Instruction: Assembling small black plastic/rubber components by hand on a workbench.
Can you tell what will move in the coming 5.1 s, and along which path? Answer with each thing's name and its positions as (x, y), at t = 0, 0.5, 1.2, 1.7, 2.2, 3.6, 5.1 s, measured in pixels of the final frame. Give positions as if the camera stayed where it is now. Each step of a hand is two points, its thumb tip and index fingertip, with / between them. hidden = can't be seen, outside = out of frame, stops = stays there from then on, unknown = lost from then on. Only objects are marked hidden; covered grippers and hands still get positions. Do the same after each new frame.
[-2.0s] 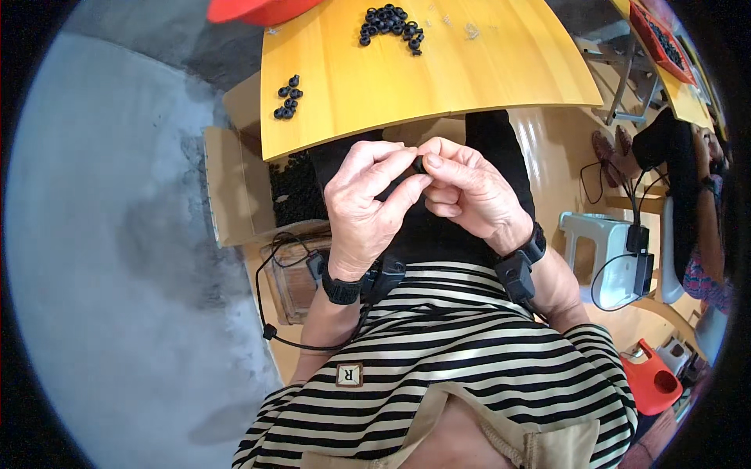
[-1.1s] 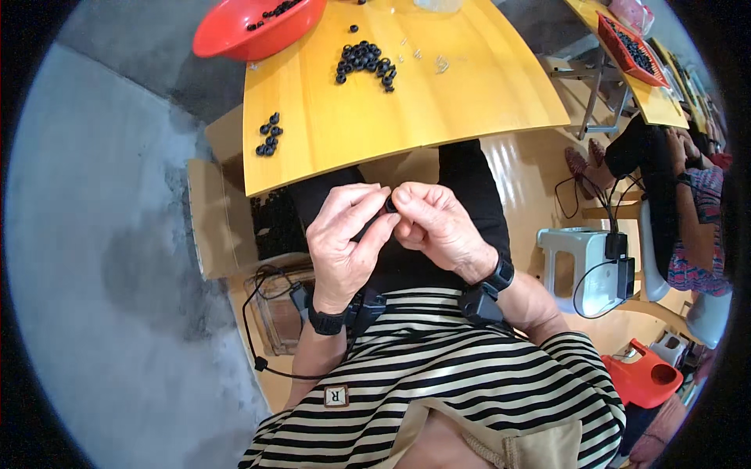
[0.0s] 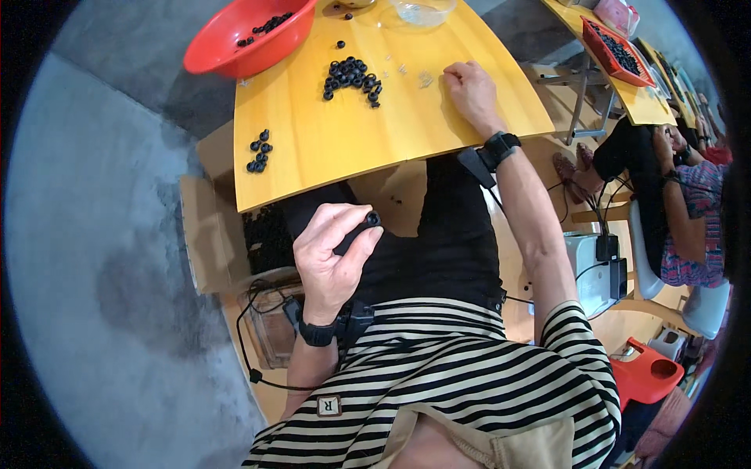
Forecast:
black round plastic socket: (372, 219) (380, 223) (381, 227) (382, 230) (383, 224) (358, 219) (389, 240)
small metal spring: (427, 123) (391, 219) (384, 225) (379, 230) hidden (354, 217) (387, 239)
black plastic ring cap: (375, 104) (375, 104) (375, 104) (375, 104) (375, 104) (376, 106) (397, 209)
left hand: (375, 231)/(368, 210) (378, 235)/(371, 211) (384, 235)/(382, 216) (385, 243)/(376, 222) (383, 233)/(379, 211) (365, 231)/(353, 210) (390, 256)/(384, 225)
right hand: (448, 75)/(448, 73) (405, 214)/(405, 211) (388, 226)/(396, 221) (394, 209)/(387, 231) (385, 218)/(388, 231) (383, 108)/(382, 102) (406, 213)/(401, 199)

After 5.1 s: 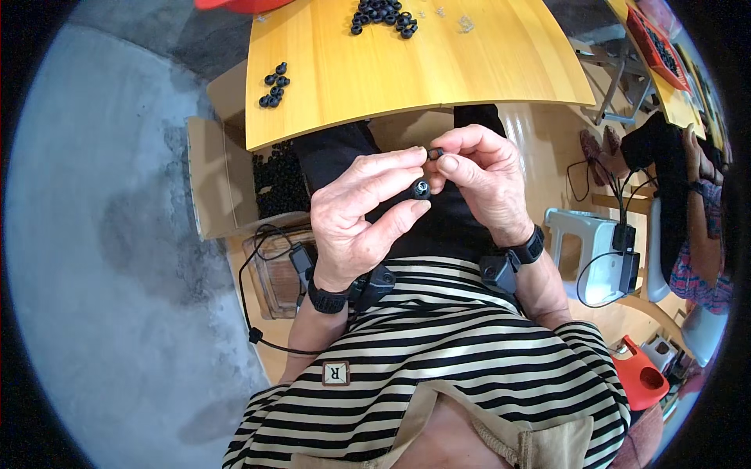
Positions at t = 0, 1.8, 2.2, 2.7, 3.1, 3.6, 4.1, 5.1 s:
black round plastic socket: (421, 189) (415, 179) (414, 176) (411, 174) (413, 179) (415, 177) (426, 186) hidden
black plastic ring cap: (435, 154) (419, 179) (413, 179) (410, 179) (410, 183) (411, 180) (419, 191) hidden
left hand: (420, 207)/(419, 170) (414, 191)/(411, 164) (410, 188)/(409, 160) (411, 187)/(407, 157) (412, 189)/(409, 161) (413, 185)/(411, 161) (428, 198)/(427, 168) (436, 202)/(438, 179)
right hand: (442, 160)/(438, 144) (433, 185)/(434, 171) (425, 186)/(427, 169) (426, 186)/(425, 168) (428, 184)/(427, 173) (426, 179)/(423, 166) (436, 184)/(417, 180) (434, 192)/(422, 191)

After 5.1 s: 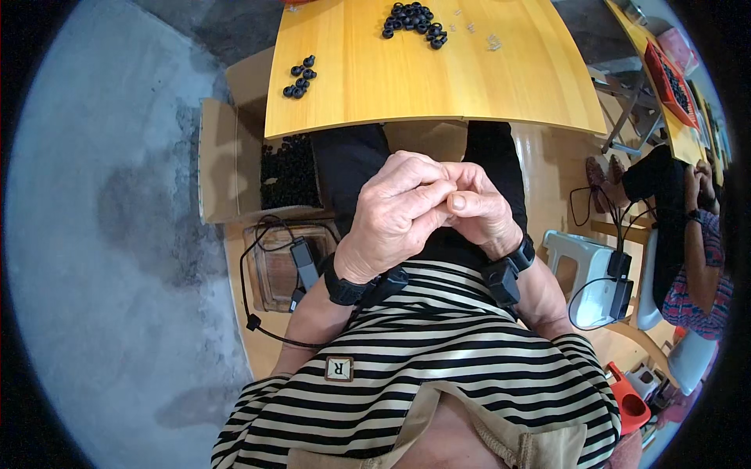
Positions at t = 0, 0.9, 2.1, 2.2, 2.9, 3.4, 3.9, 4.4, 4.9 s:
left hand: (452, 209)/(457, 186) (451, 205)/(454, 182) (433, 189)/(437, 160) (431, 184)/(436, 155) (427, 185)/(428, 156) (425, 189)/(423, 160) (427, 191)/(427, 161) (430, 195)/(430, 165) (434, 195)/(434, 165)
right hand: (453, 198)/(439, 197) (446, 194)/(431, 184) (436, 180)/(443, 175) (436, 177)/(439, 169) (448, 183)/(448, 160) (449, 187)/(447, 165) (450, 188)/(450, 168) stops

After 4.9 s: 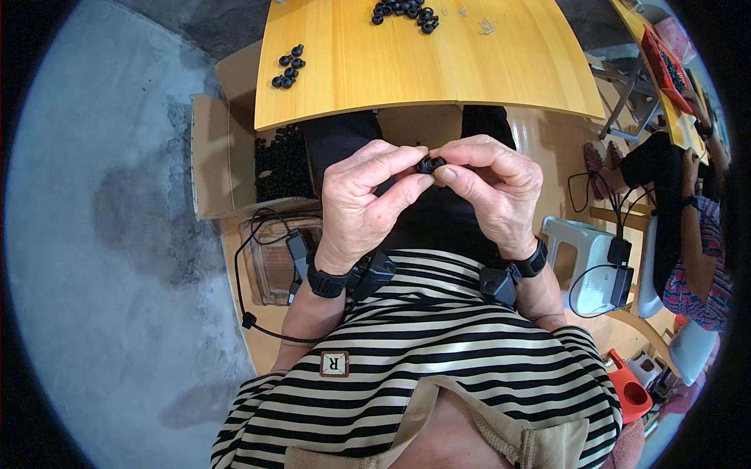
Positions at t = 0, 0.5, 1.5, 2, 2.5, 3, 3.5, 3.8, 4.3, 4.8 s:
black round plastic socket: (425, 165) (422, 167) (423, 169) (424, 171) (438, 181) (436, 178) hidden hidden hidden (440, 173)
black plastic ring cap: (438, 163) (436, 164) (437, 169) (434, 171) (447, 183) (442, 178) hidden hidden hidden (446, 174)
left hand: (427, 182)/(426, 150) (426, 183)/(425, 149) (426, 186)/(425, 152) (425, 184)/(427, 153) (434, 196)/(444, 167) (438, 195)/(444, 163) (439, 198)/(446, 178) (437, 202)/(442, 183) (437, 196)/(447, 172) (436, 188)/(444, 157)
right hand: (442, 174)/(443, 158) (438, 177)/(441, 157) (441, 180)/(442, 164) (440, 181)/(442, 167) (450, 189)/(438, 169) (447, 183)/(449, 182) (442, 190)/(445, 195) (437, 191)/(432, 196) (442, 184)/(442, 188) (453, 170)/(447, 177)

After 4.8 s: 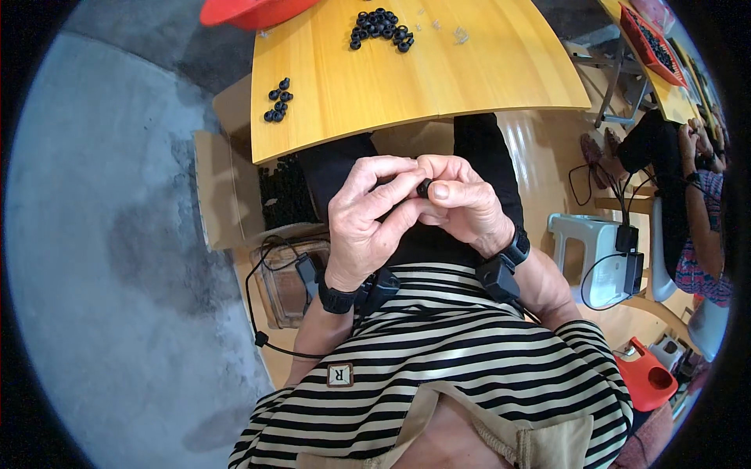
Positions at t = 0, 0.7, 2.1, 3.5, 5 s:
black round plastic socket: (422, 189) (409, 183) (421, 195) (418, 190) (404, 184)
left hand: (423, 203)/(425, 173) (409, 196)/(407, 169) (424, 212)/(423, 179) (419, 202)/(417, 177) (406, 197)/(400, 172)
right hand: (433, 185)/(430, 192) (424, 181)/(420, 173) (438, 197)/(412, 190) (427, 184)/(427, 197) (427, 178)/(418, 172)

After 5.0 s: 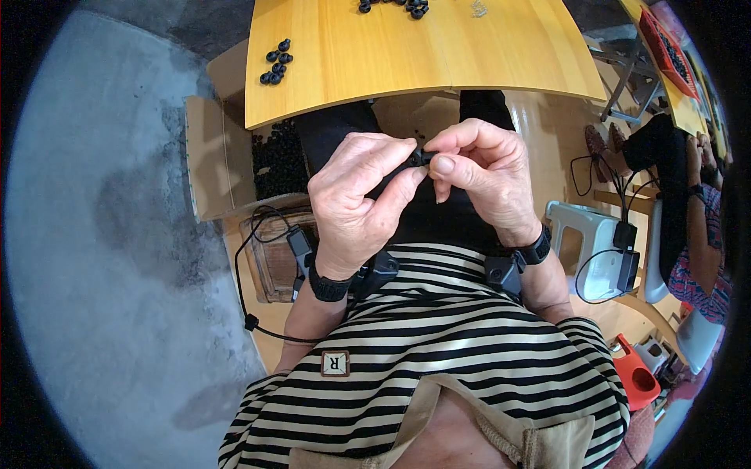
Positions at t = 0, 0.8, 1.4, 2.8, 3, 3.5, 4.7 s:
right hand: (443, 152)/(432, 145) (442, 166)/(436, 142) (445, 168)/(439, 144) (436, 170)/(435, 150) stops

